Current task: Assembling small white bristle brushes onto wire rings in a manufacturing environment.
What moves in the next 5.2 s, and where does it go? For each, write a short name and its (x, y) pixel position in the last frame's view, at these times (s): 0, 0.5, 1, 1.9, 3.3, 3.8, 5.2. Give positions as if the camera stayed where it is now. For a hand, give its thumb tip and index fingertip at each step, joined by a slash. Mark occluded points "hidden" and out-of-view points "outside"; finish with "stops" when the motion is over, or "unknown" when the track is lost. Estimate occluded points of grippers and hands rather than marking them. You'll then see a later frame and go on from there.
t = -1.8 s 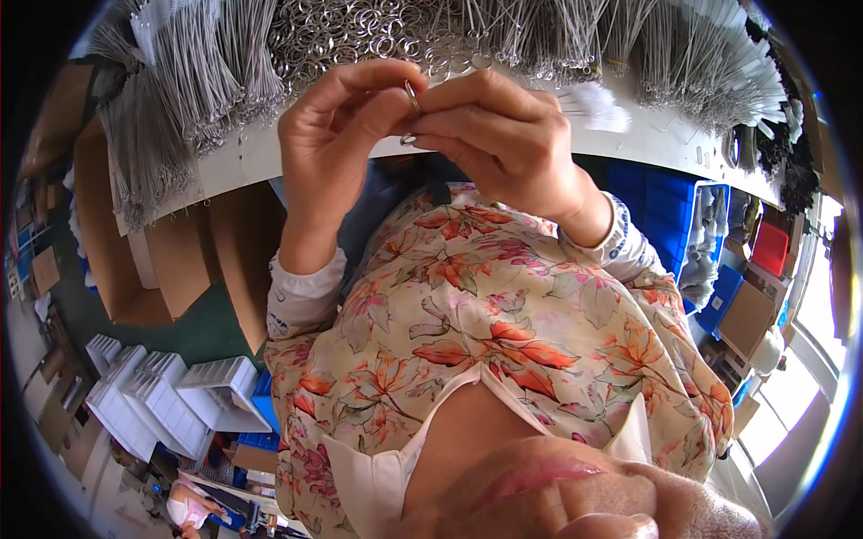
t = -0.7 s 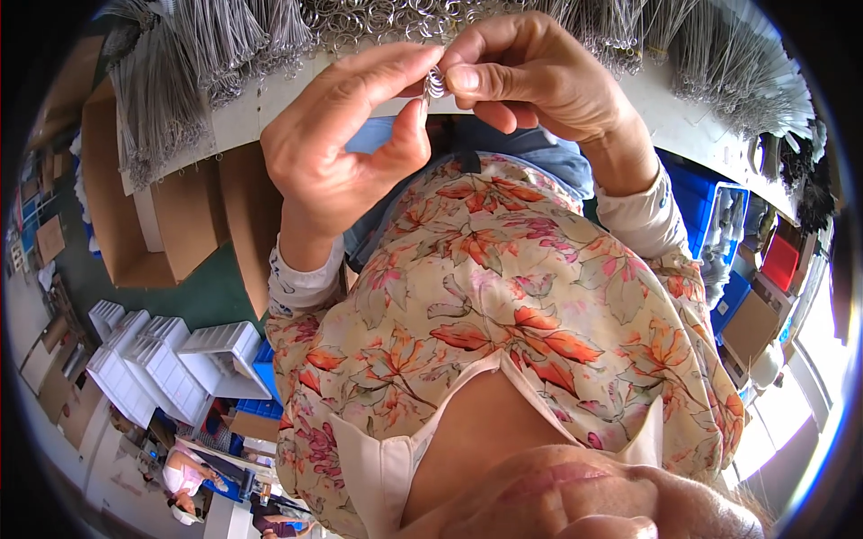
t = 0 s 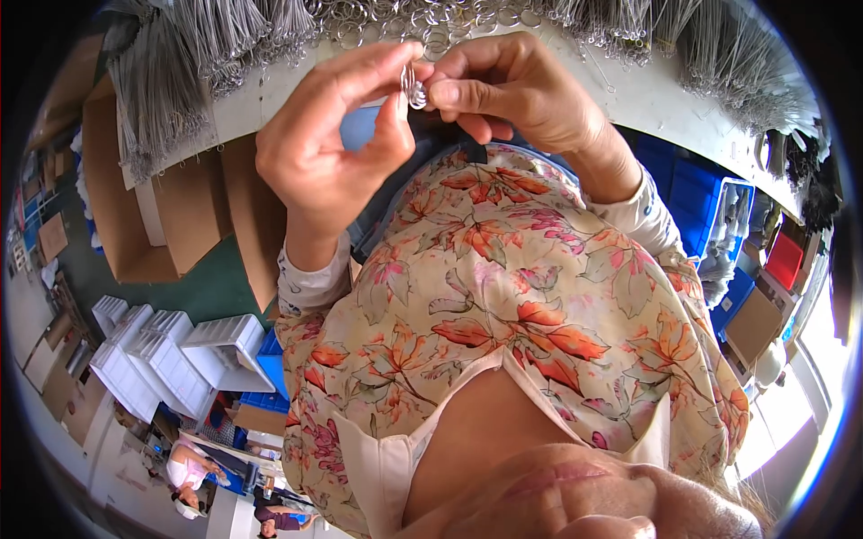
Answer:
metal ring: (409, 81) (411, 72) (384, 41) hidden hidden hidden hidden
bunch of white bristle wire brushes: (452, 110) (454, 97) (507, 68) (499, 60) stops
left hand: (390, 86)/(390, 48) (397, 81)/(401, 44) (370, 48)/(372, 17) outside (150, 93)/(146, 98) (120, 108)/(122, 107) (542, 11)/outside
right hand: (433, 91)/(429, 103) (430, 77)/(426, 81) (439, 71)/(427, 66) outside (732, 24)/(737, 25) unknown

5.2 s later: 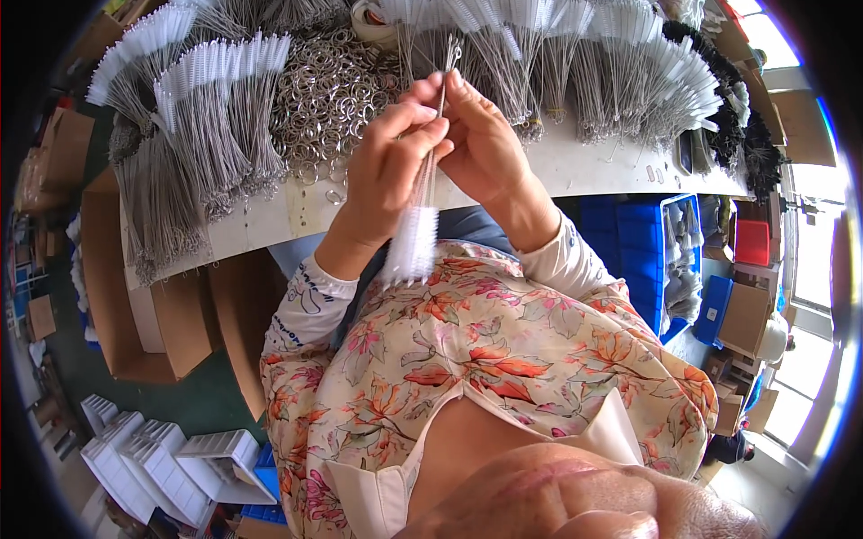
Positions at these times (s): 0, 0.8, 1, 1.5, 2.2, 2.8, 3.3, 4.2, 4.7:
bunch of white bristle wire brushes: (426, 182) (448, 239) (532, 159) (425, 170) (398, 167) (375, 160) (376, 152) (242, 241) (279, 306)
metal ring: (334, 197) (334, 197) (334, 192) (326, 169) (345, 154) (354, 127) (342, 100) (215, 186) hidden
left hand: (438, 134)/(440, 118) (421, 246)/(405, 229) (364, 210)/(345, 202) (329, 177)/(322, 169) (341, 166)/(340, 135) (342, 134)/(345, 94) (322, 112)/(339, 102) (186, 162)/(217, 151) (303, 274)/(304, 273)
right hand: (466, 78)/(436, 81) (407, 230)/(411, 247) (459, 203)/(459, 204) (361, 191)/(363, 186) (384, 160)/(378, 170) (368, 129)/(363, 130) (382, 125)/(368, 126) (280, 191)/(271, 172) (362, 214)/(359, 214)

